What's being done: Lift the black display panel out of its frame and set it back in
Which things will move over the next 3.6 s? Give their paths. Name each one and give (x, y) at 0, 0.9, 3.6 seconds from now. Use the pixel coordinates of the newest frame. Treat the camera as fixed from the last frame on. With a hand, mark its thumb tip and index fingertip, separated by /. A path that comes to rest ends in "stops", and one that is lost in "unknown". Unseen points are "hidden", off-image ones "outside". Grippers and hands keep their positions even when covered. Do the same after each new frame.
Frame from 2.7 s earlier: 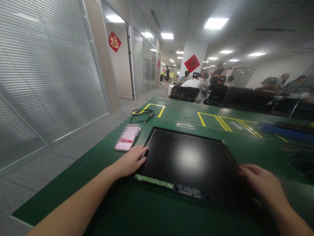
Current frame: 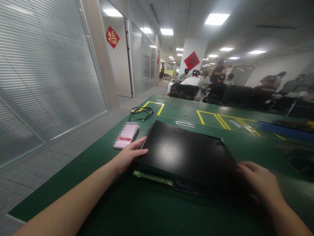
black display panel: (188, 152) (188, 151) (265, 164)
left hand: (150, 151)/(150, 137) (150, 149)/(152, 134) (154, 170)/(159, 155)
right hand: (241, 164)/(238, 167) (241, 165)/(237, 168) (296, 178)/(303, 173)

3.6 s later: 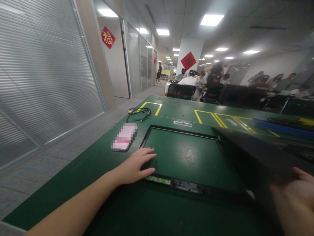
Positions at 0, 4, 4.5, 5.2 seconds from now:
black display panel: (260, 161) (178, 146) (182, 146) (183, 150)
left hand: (153, 170)/(157, 156) (134, 137)/(139, 128) (143, 145)/(145, 134) (146, 147)/(147, 135)
right hand: (289, 173)/(295, 168) (234, 159)/(226, 155) (237, 158)/(233, 153) (237, 159)/(234, 157)

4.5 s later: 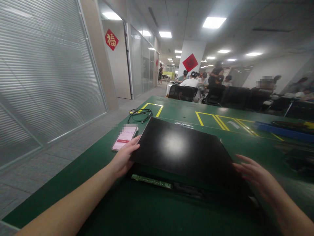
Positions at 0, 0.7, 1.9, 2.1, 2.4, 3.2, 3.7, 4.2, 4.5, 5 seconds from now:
black display panel: (183, 148) (183, 153) (184, 154) (183, 153) (183, 153) (182, 153) (182, 154) (182, 156) stops
left hand: (143, 146)/(146, 135) (147, 149)/(148, 136) (148, 151)/(149, 138) (149, 151)/(150, 140) (147, 149)/(147, 140) (145, 148)/(145, 140) (145, 150)/(146, 143) (144, 151)/(147, 145) (145, 152)/(147, 146) (147, 157)/(148, 148)
right hand: (239, 162)/(235, 157) (240, 163)/(237, 161) (237, 165)/(233, 164) (236, 165)/(232, 163) (236, 165)/(231, 163) (236, 166)/(230, 165) (236, 166)/(230, 166) stops

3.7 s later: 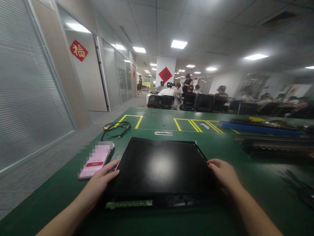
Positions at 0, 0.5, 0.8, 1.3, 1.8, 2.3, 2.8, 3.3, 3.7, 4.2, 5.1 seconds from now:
left hand: (122, 169)/(124, 160) (121, 171)/(125, 162) (122, 172)/(125, 164) (126, 177)/(127, 166) (125, 178)/(125, 167) (125, 179)/(126, 165) (119, 196)/(130, 176) (116, 200)/(132, 182) (116, 198)/(132, 182) (119, 196)/(130, 177) (116, 176)/(126, 169)

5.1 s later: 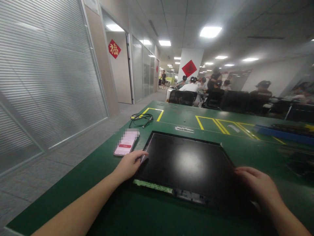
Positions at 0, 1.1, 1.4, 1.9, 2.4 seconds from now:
left hand: (141, 160)/(148, 156) (147, 153)/(145, 145) (147, 152)/(147, 145) (148, 153)/(150, 150) (148, 155)/(149, 147)

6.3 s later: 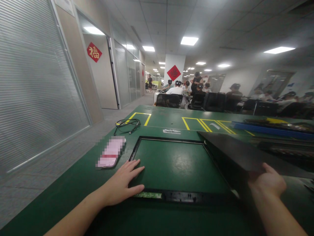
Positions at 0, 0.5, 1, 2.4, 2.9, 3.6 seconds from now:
black display panel: (240, 152) (238, 153) (236, 153) (203, 148) (189, 156) (164, 154)
left hand: (143, 187)/(145, 167) (144, 187)/(145, 167) (144, 183)/(144, 167) (131, 152)/(135, 151) (133, 161)/(138, 149) (118, 151)/(122, 141)

